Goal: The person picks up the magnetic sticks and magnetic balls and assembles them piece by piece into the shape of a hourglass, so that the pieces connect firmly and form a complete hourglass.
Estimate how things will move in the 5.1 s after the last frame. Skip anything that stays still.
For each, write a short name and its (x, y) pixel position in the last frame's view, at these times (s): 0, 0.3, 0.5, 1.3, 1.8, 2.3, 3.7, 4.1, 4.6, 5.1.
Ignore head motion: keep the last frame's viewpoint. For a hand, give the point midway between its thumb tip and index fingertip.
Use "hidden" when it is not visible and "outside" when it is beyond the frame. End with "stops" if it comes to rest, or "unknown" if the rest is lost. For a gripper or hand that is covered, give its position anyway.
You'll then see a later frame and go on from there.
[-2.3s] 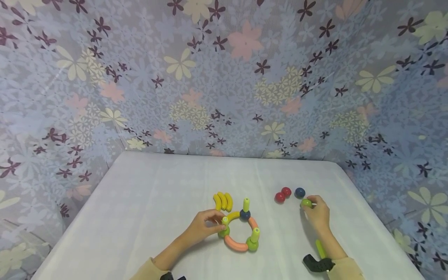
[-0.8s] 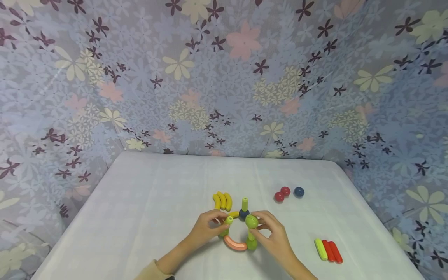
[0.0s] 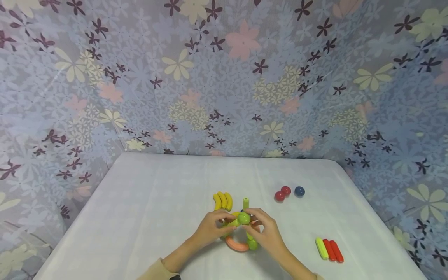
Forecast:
lime green straight magnetic stick: (321, 248) (321, 248) (321, 248) (321, 248) (321, 248) (321, 248) (321, 248) (321, 248) (319, 245) (308, 227)
left hand: (242, 222) (240, 216) (241, 201) (249, 206) (240, 217) (241, 221) (238, 223) stops
right hand: (248, 217) (253, 218) (257, 232) (259, 233) (259, 221) (254, 215) (289, 210) (326, 232) (323, 240) (313, 223)

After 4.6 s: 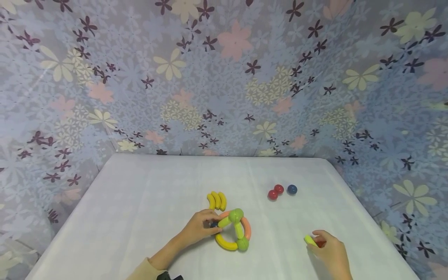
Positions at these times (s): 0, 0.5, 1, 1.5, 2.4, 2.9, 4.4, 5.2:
lime green straight magnetic stick: (311, 242) (301, 224) (265, 200) (232, 204) (228, 207) stops
right hand: (315, 237) (305, 220) (269, 197) (237, 200) (250, 198) (274, 191) (277, 195) (339, 238)

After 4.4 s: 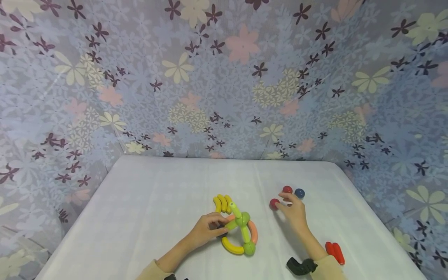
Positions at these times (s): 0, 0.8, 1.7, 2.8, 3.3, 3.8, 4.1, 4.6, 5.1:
red magnetic ball: (274, 204) (276, 204) (276, 204) (276, 204) (276, 204) (276, 204) (277, 202) (268, 188) (234, 190)
red straight magnetic stick: (339, 254) (339, 254) (335, 250) (249, 205) (247, 208) stops
right hand: (284, 199) (349, 244) (337, 237) (255, 199) (260, 197) (279, 193) (278, 198) (270, 186) (239, 188)

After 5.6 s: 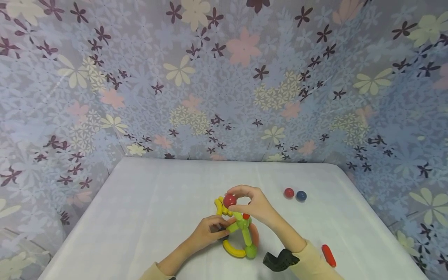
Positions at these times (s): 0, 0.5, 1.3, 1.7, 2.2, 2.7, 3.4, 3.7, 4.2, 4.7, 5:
red magnetic ball: (289, 193) (289, 193) (289, 193) (290, 191) (283, 195) (263, 189) (254, 196) stops
left hand: (236, 229) (236, 228) (236, 224) (232, 200) stops
right hand: (233, 199) (243, 192) (291, 185) (290, 187) (286, 192) (269, 186) (259, 195) (256, 194) (257, 186) (233, 198) (227, 208)

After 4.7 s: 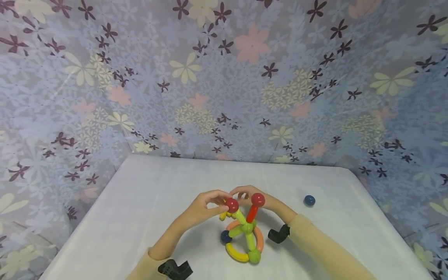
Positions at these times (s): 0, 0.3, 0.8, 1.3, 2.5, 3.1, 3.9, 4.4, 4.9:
yellow curved magnetic stick: hidden hidden (242, 212) (262, 196) (244, 186) (244, 194) stops
left hand: (236, 202) (236, 202) (237, 202) (237, 202) (237, 202) (236, 200) (238, 202) (240, 207) (240, 209)
right hand: (238, 200) (231, 210) (244, 206) (260, 199) (249, 184) (249, 193) (298, 188) (341, 240) (335, 257)

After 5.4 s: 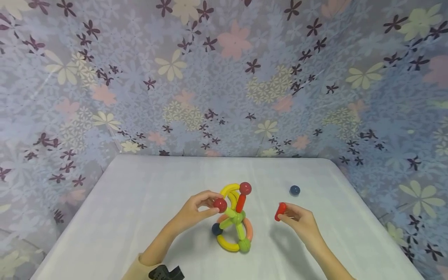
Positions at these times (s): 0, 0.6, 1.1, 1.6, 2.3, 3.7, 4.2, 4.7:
red magnetic ball: (220, 205) (221, 208) (221, 209) (221, 209) (221, 209) (221, 212) stops
red magnetic ball: (245, 188) (242, 187) (238, 185) (239, 185) (238, 186) (235, 186) stops
dark blue magnetic ball: (295, 190) (295, 190) (295, 190) (295, 190) (295, 189) (251, 204) stops
red straight magnetic stick: (280, 212) (244, 207) (243, 211) stops
yellow curved magnetic stick: (229, 188) (226, 189) (224, 189) (225, 189) (224, 190) (221, 193) stops
right hand: (284, 208) (247, 207) (246, 210) (291, 184) (296, 187) (253, 202) (250, 189) (243, 195)

